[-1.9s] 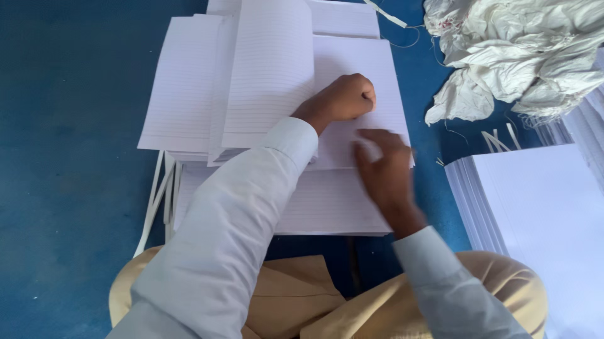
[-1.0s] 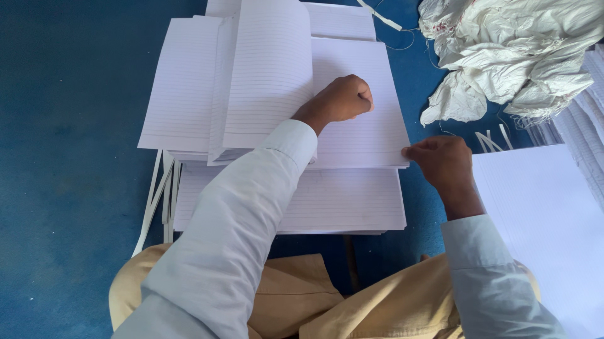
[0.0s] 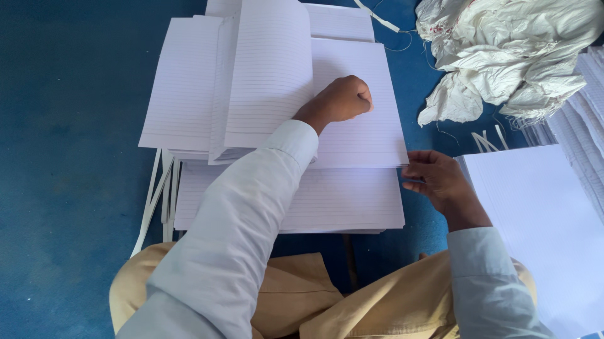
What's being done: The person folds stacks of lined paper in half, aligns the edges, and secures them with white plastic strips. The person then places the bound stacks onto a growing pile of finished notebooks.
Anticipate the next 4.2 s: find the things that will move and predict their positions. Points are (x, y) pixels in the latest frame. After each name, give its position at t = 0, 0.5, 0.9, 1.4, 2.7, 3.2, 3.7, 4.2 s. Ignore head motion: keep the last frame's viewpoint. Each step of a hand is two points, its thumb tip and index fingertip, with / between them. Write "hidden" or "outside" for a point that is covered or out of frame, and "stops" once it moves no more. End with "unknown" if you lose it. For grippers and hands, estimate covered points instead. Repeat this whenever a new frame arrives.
left hand: (369, 107)/(367, 110) (369, 106)/(368, 109) (370, 107)/(368, 110) (372, 107)/(370, 109) (375, 92)/(369, 89) (378, 86)/(371, 87) (364, 55)/(357, 69) (349, 54)/(347, 66)
right hand: (406, 167)/(407, 157) (407, 166)/(403, 158) (407, 165)/(403, 158) (410, 162)/(408, 159) (398, 154)/(405, 169) (398, 145)/(403, 149) (372, 159)/(377, 165) (375, 170)/(390, 172)

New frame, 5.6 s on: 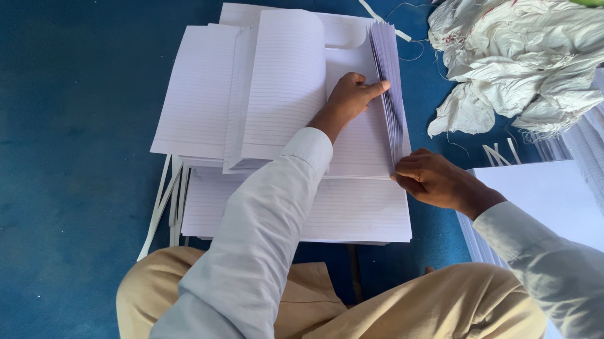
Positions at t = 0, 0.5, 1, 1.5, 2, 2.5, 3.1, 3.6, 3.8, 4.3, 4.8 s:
left hand: (389, 83)/(365, 83) (383, 85)/(371, 85) (377, 94)/(368, 84) (374, 95)/(374, 77) (390, 86)/(371, 78) (386, 87)/(374, 81) (379, 81)/(370, 71) (391, 88)/(369, 70) (390, 90)/(368, 71) (381, 94)/(375, 76) (376, 87)/(376, 72)

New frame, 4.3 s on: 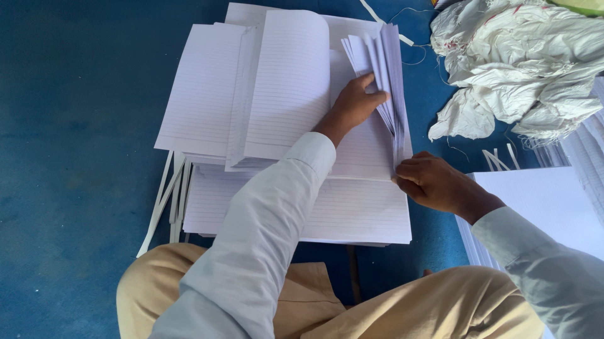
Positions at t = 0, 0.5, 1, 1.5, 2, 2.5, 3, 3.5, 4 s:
left hand: (385, 97)/(379, 80) (380, 90)/(380, 75) (396, 95)/(375, 77) (393, 95)/(374, 79) (382, 98)/(374, 105) (384, 94)/(379, 98) (384, 89)/(378, 97) (379, 85)/(388, 82) (389, 91)/(381, 103)
right hand: (398, 182)/(402, 185) (397, 182)/(403, 185) (397, 182)/(401, 185) (397, 182)/(400, 185) (397, 183)/(402, 186) (402, 131)/(404, 130) (406, 119)/(400, 133) (411, 113)/(397, 124) (411, 121)/(409, 116)

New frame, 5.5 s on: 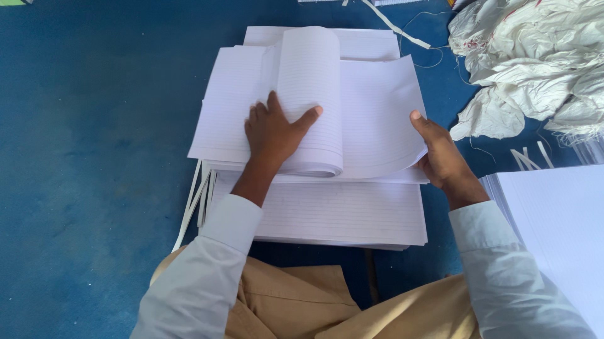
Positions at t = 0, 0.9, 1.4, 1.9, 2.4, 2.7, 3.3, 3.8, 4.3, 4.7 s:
sheaf of lined paper sheets: (319, 111) (320, 113) (319, 111) (325, 111) (328, 110) (333, 106) (331, 110) (326, 113) (334, 111) (334, 110)
left hand: (321, 113)/(272, 94) (298, 78)/(294, 114) (273, 97)/(251, 91) (247, 114)/(237, 115) (274, 115)/(265, 104) (368, 163)/(399, 181) (202, 149)/(233, 147) (222, 103)/(228, 127) (256, 116)/(238, 128) (248, 79)/(242, 90)
right hand: (417, 112)/(404, 122) (444, 109)/(412, 124) (421, 120)/(413, 132) (422, 116)/(416, 130) (412, 135)/(413, 132) (419, 126)/(412, 124) (419, 130)/(413, 130) (423, 116)/(417, 129) (424, 106)/(418, 122) (417, 83)/(412, 99)

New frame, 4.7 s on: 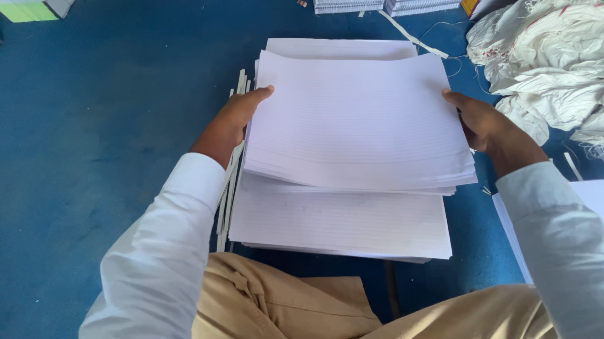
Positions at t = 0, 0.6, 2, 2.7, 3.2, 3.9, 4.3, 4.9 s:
sheaf of lined paper sheets: (357, 119) (355, 116) (367, 58) (367, 29) (367, 47) (363, 63) (356, 125) (358, 129)
left hand: (273, 89)/(265, 99) (278, 102)/(267, 101) (266, 77)/(251, 62) (255, 64)/(245, 50) (270, 78)/(259, 64) (266, 64)/(258, 58) (275, 110)/(261, 111) (288, 121)/(258, 119)
right hand: (443, 92)/(436, 108) (422, 109)/(431, 103) (463, 93)/(467, 72) (465, 65)/(475, 51) (460, 78)/(463, 60) (459, 76)/(458, 67) (431, 111)/(434, 108) (424, 111)/(428, 121)

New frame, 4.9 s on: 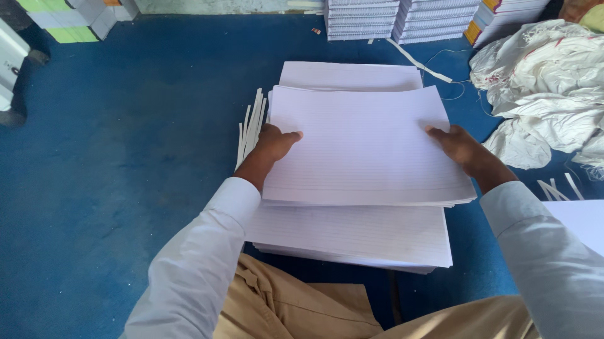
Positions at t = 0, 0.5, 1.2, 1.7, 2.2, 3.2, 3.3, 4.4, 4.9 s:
left hand: (299, 133)/(271, 130) (280, 136)/(274, 142) (271, 200)/(259, 180) (269, 195)/(262, 189) (260, 172)/(269, 182) (272, 177)/(273, 187) (273, 178)/(273, 187) (286, 141)/(277, 155) (288, 131)/(279, 141)

